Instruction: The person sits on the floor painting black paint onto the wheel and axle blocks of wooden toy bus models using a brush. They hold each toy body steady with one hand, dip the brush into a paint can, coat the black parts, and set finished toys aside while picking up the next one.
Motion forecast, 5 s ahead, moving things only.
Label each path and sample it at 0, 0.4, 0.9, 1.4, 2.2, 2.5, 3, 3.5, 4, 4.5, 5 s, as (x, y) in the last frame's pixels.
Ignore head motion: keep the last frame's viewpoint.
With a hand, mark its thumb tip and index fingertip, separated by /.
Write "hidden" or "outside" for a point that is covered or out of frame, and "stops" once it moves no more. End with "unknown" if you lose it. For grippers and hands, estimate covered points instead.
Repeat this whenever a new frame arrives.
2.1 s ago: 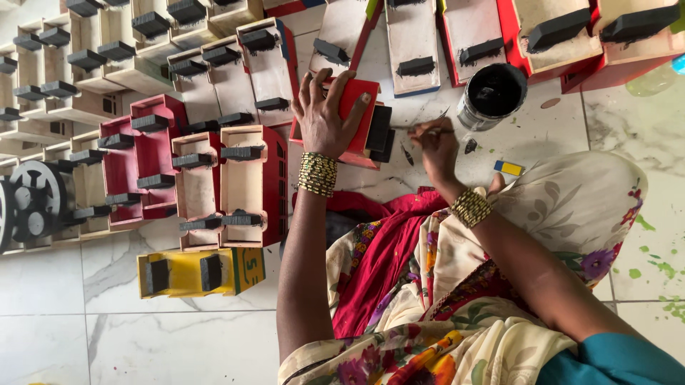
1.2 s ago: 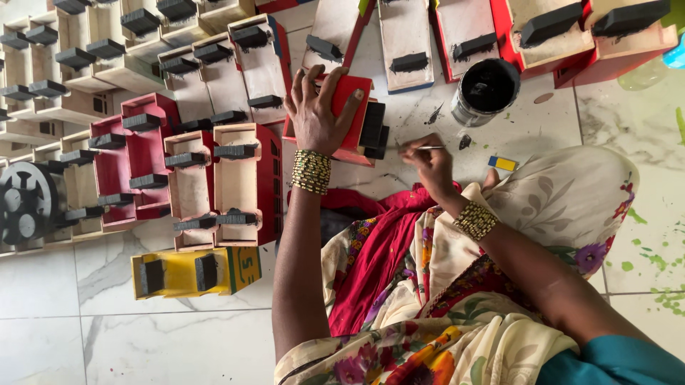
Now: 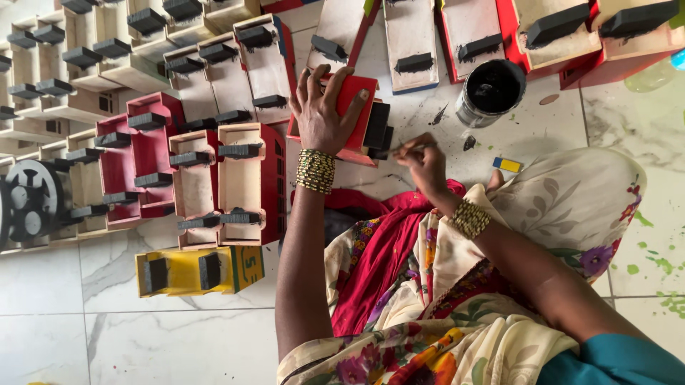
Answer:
red wooden toy bus: (345, 119) (346, 118) (345, 119) (348, 123) (346, 125) (346, 124) (346, 124) (343, 122) (336, 123) (340, 154) (329, 159)
thin paintbrush: (402, 152) (416, 157) (407, 172) (414, 147) (404, 160) (399, 148) (410, 135) (415, 161) (430, 152) (492, 153) (455, 166)
left hand: (365, 95)/(348, 70) (366, 95)/(348, 70) (360, 98)/(344, 73) (353, 105)/(338, 80) (354, 108)/(339, 83) (355, 107)/(339, 81) (353, 107)/(338, 82) (351, 102)/(336, 78) (336, 91)/(318, 96) (276, 132)/(289, 137) (249, 176)/(272, 163)
right hand: (405, 148)/(406, 143) (418, 157)/(423, 156) (413, 169)/(415, 168) (414, 148)/(413, 150) (411, 158)/(406, 161) (408, 150)/(404, 146) (421, 143)/(421, 139) (413, 159)/(417, 156) (430, 146)/(435, 143) (503, 150)/(512, 148) (468, 164)/(476, 159)

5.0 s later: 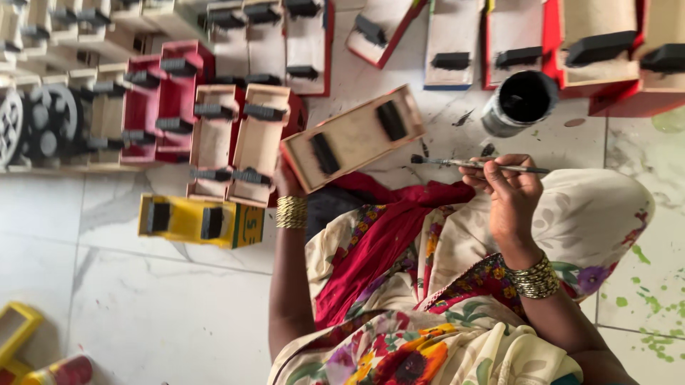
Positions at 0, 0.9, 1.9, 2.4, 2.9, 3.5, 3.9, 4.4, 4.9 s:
red wooden toy bus: (352, 139) (387, 149) (400, 139) stops
thin paintbrush: (478, 165) (387, 144) (374, 141) (371, 139) (369, 141) (454, 123) (454, 117) (403, 132) (406, 134)
left hand: (271, 139)/(296, 132) (320, 148)/(340, 143) (319, 128)/(349, 124) (318, 125)/(346, 120) (319, 126)/(348, 120) (319, 128)/(346, 124) (318, 129)/(342, 126) stops
right hand: (491, 164)/(500, 161) (386, 144)/(389, 146) (371, 144)/(373, 142) (368, 140)/(371, 139) (372, 144)/(372, 143) (452, 119)/(455, 121) (460, 115)/(462, 120) (389, 157)/(391, 150) (397, 149)/(398, 148)

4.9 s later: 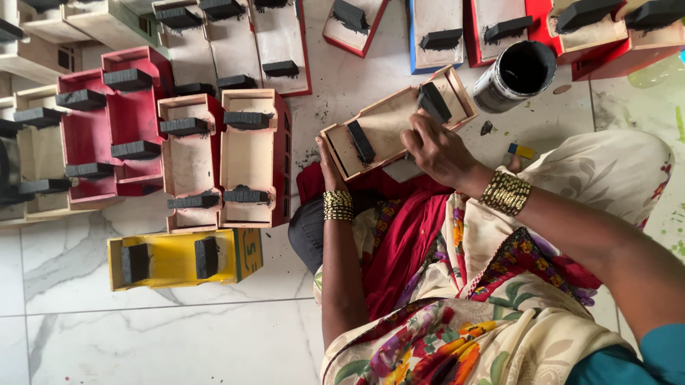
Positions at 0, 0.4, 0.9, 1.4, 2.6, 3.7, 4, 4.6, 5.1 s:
red wooden toy bus: (397, 123) (397, 123) (398, 124) (398, 125) (389, 124) (382, 127) (373, 117) (387, 115) (361, 129)
thin paintbrush: (415, 120) (417, 118) (413, 115) (418, 119) (470, 115) (482, 123) (533, 105) (459, 107) (467, 134)
left hand: (312, 130)/(327, 125) (312, 130)/(326, 127) (312, 130)/(328, 126) (313, 130)/(323, 127) (309, 134)/(318, 131) (323, 127)/(325, 133) (317, 92)/(308, 96) (359, 90)/(322, 67) (298, 136)/(302, 134)
right hand: (407, 136)/(409, 136) (406, 138)/(408, 137) (404, 136)/(404, 137) (406, 139)/(404, 137) (474, 110)/(475, 112) (488, 121)/(486, 122) (534, 105)/(539, 103) (463, 114)/(462, 115) (471, 139)/(469, 131)

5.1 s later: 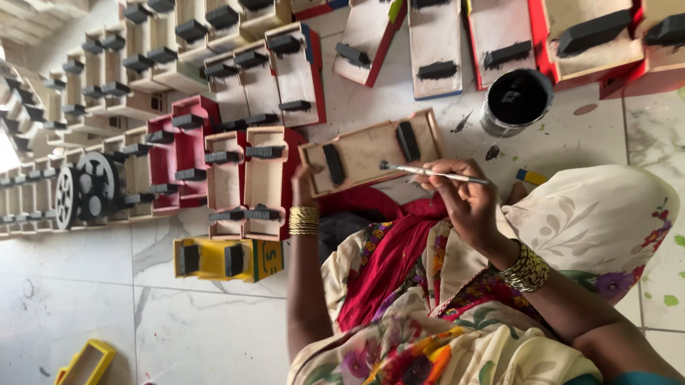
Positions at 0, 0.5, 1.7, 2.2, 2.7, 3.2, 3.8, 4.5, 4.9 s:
red wooden toy bus: (370, 154) (391, 165) (395, 170) (393, 161) (392, 145) (363, 124) (359, 126) stops
thin paintbrush: (433, 173) (386, 171) (391, 171) (429, 172) (516, 173) (547, 172) (442, 105) (452, 172) (448, 140)
left hand: (311, 163)/(317, 160) (329, 178)/(338, 173) (328, 183)/(338, 178) (328, 172)/(340, 169) (317, 146)/(333, 141) (369, 93)/(347, 82) (365, 90)/(349, 85) (357, 97)/(348, 91) (360, 95)/(349, 89)
right hand: (437, 178)/(435, 170) (384, 171)/(389, 170) (386, 168)/(392, 170) (428, 170)/(430, 168) (521, 167)/(522, 165) (556, 167)/(558, 166) (437, 109)/(442, 108) (445, 174)/(448, 171) (445, 140)/(452, 135)

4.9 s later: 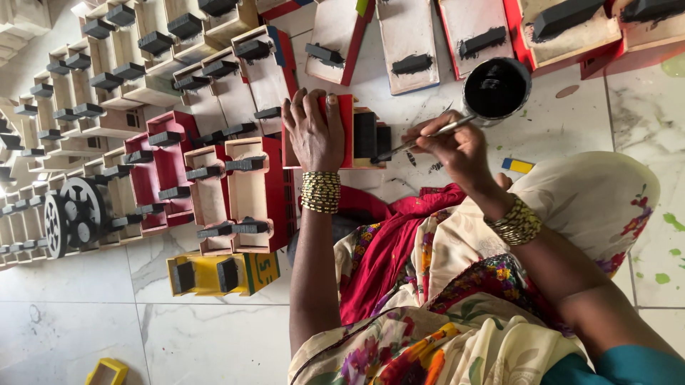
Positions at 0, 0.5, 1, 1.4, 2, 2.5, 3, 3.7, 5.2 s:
thin paintbrush: (426, 138) (437, 154) (416, 143) (400, 157) (423, 149) (444, 123) (440, 138) (420, 168) (447, 165)
left hand: (332, 98)/(320, 92) (334, 98)/(322, 92) (335, 99)/(322, 92) (337, 98)/(323, 91) (333, 99)/(323, 94) (335, 99)/(322, 92) (334, 98)/(321, 93) (333, 97)/(322, 91) (311, 113)/(286, 108)
right hand: (423, 137)/(429, 132) (437, 153)/(445, 150) (405, 142)/(409, 140) (391, 155)/(396, 151) (407, 149)/(412, 149) (438, 124)/(448, 120) (435, 141)/(442, 137) (408, 166)/(413, 165) (447, 170)/(453, 165)

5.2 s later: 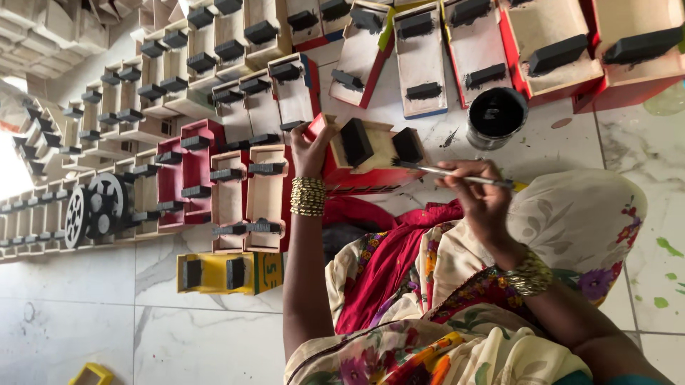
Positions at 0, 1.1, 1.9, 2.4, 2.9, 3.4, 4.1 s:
thin paintbrush: (452, 173) (396, 165) (406, 166) (413, 157) (415, 180) (407, 139) (448, 140)
left hand: (331, 128)/(308, 124) (337, 111)/(310, 111) (336, 113)/(314, 110) (331, 113)/(308, 115) (338, 129)/(321, 117) (334, 134)/(319, 123) (346, 126)/(327, 113)
right hand: (452, 178)/(457, 174) (401, 168)/(400, 171) (407, 166)/(407, 171) (412, 158)/(414, 160) (416, 181)/(418, 181) (410, 143)/(414, 140) (443, 144)/(449, 142)

